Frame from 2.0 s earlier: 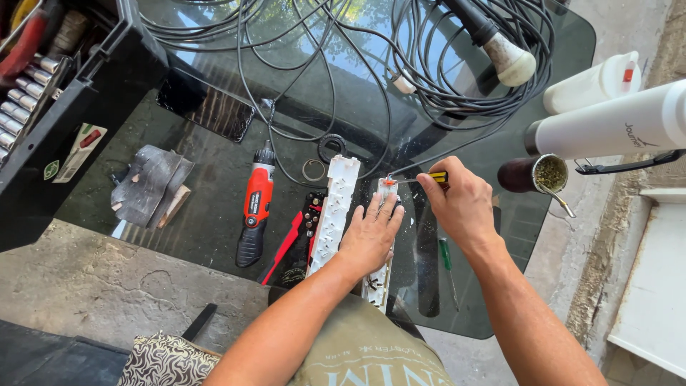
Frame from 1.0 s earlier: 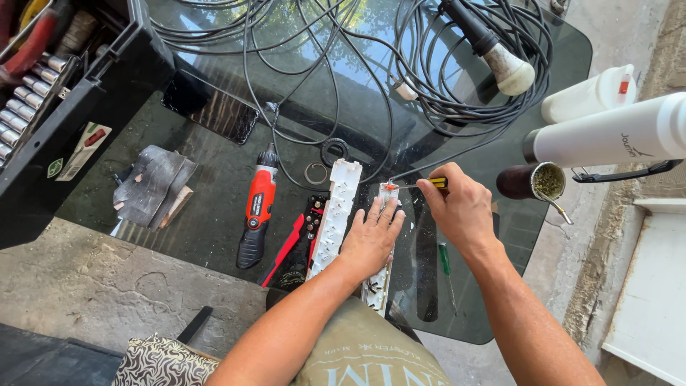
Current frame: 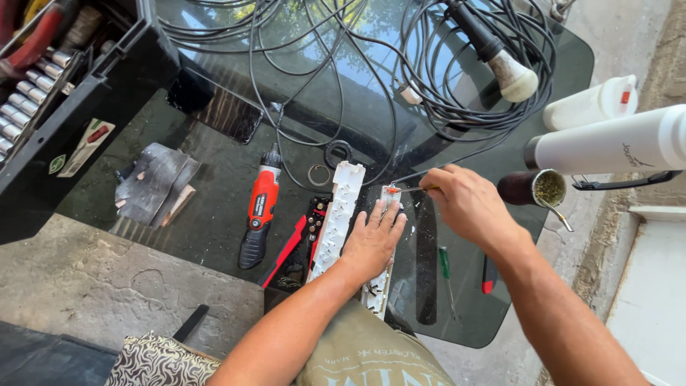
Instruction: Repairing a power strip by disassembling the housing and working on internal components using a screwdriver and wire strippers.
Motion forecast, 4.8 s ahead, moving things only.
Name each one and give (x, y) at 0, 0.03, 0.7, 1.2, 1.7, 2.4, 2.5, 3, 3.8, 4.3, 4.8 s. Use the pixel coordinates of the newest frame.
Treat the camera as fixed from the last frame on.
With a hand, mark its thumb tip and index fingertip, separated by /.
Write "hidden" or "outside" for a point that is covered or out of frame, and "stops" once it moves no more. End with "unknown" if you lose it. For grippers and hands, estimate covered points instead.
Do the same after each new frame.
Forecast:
yellow and black screwdriver: (416, 189) (417, 189) (412, 187) (424, 184) (411, 188) (414, 185) (421, 181) (416, 184) (428, 184) stops
left hand: (389, 262)/(401, 217) (389, 262)/(401, 217) (389, 262)/(401, 217) (389, 262)/(402, 218) (388, 262)/(397, 225) (388, 261)/(392, 244) stops
right hand: (430, 191)/(429, 190) (432, 191)/(429, 192) (421, 179)/(430, 178) (417, 194)/(425, 168) (424, 189)/(426, 186) (427, 180)/(428, 172) (423, 188)/(422, 176) (423, 184)/(423, 178) (418, 190)/(430, 170) (423, 192)/(428, 168) (421, 199)/(422, 169)

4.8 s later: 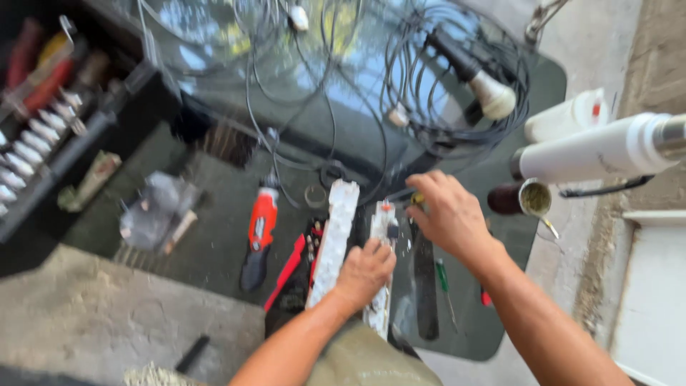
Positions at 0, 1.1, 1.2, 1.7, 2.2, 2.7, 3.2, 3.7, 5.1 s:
yellow and black screwdriver: (417, 199) (432, 190) (415, 201) (397, 201) (418, 201) (459, 191) (416, 204) (414, 201) (387, 201)
right hand: (413, 213)/(411, 185) (425, 194)/(422, 192) (407, 206)/(409, 207) (391, 206)/(401, 212) (412, 209)/(414, 205) (446, 185)/(449, 187) (416, 203)/(419, 201) (410, 199)/(415, 196) (391, 190)/(413, 198)

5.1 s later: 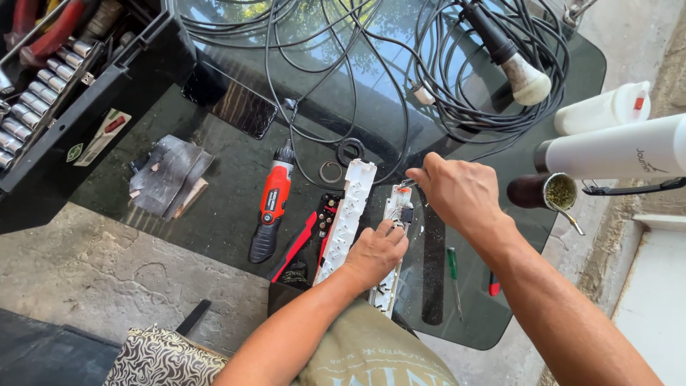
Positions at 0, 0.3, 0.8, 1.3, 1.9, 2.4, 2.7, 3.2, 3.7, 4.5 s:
yellow and black screwdriver: (408, 182) (407, 183) (426, 178) (412, 182) (412, 181) (417, 181) (420, 181) (418, 180) (419, 180) (439, 264)
right hand: (414, 171)/(436, 181) (417, 184)/(423, 183) (406, 182)/(440, 176) (437, 183)/(420, 185) (421, 172)/(429, 182) (415, 173)/(442, 182) (441, 185)/(418, 173) (428, 179)/(421, 172) (427, 182)/(421, 170) (440, 283)/(450, 299)

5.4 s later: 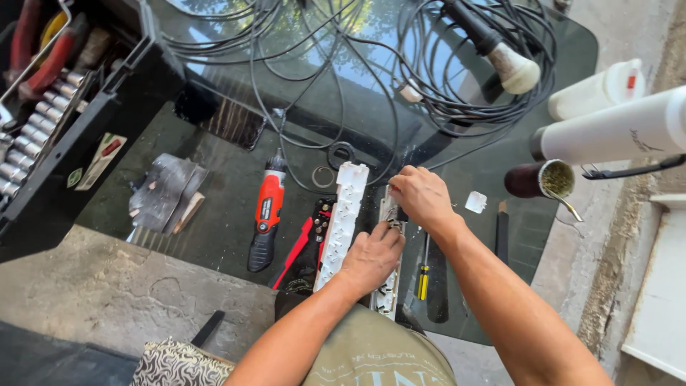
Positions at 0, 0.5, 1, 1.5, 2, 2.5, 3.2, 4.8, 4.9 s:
left hand: (396, 263)/(401, 241) (394, 251)/(400, 242) (394, 257)/(400, 240) (398, 272)/(404, 233) (399, 272)/(402, 234) (398, 273)/(404, 235) (399, 273)/(404, 236) (419, 283)/(429, 263) (393, 266)/(370, 256)
right hand: (392, 194)/(395, 189) (410, 187)/(412, 183) (424, 188)/(422, 174) (419, 178)/(420, 178) (424, 192)/(417, 191) (409, 191)/(409, 182) (403, 178)/(410, 179) (405, 294)/(380, 282) (390, 305)/(380, 279)

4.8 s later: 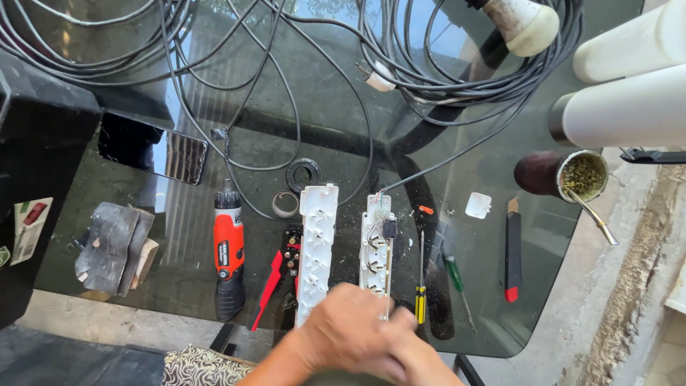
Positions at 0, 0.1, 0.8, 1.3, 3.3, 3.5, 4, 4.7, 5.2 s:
left hand: (394, 347)/(406, 316) (365, 318)/(340, 303) (356, 318)/(348, 317) (356, 326)/(346, 326) outside outside outside outside (21, 254)/(4, 216)
right hand: outside/(342, 355) (365, 365)/(355, 327) (190, 339)/(193, 321) (248, 324)/(249, 305) (179, 291)/(163, 273) (65, 285)/(44, 238) (22, 282)/outside (156, 334)/(159, 291) (177, 353)/(199, 320)

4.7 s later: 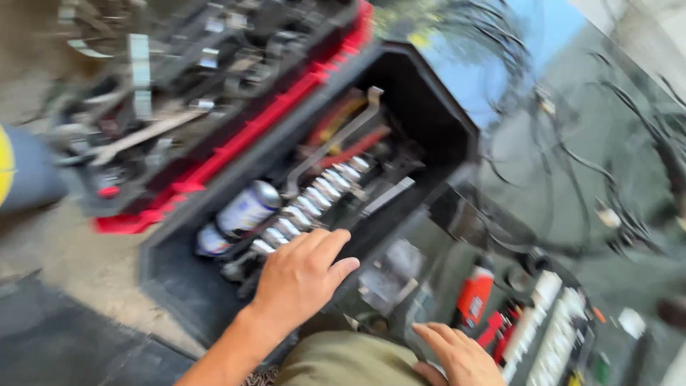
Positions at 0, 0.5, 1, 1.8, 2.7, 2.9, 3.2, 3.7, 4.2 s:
green-handled screwdriver: outside outside outside outside (647, 343) (643, 341) (640, 340) (642, 340) (647, 362)
left hand: (356, 266)/(343, 241) (346, 263)/(351, 229) (430, 299)/(424, 271) (552, 373)/(591, 347) (555, 349)/(574, 339) (557, 350)/(570, 338) (548, 348)/(567, 338) (543, 353)/(562, 339) (542, 354)/(564, 339)
right hand: (415, 365)/(414, 325) outside/(458, 364) outside outside (657, 349)/(670, 349) (651, 345)/(665, 347) (651, 345)/(663, 347) (651, 344)/(663, 347) (645, 372)/(658, 381)

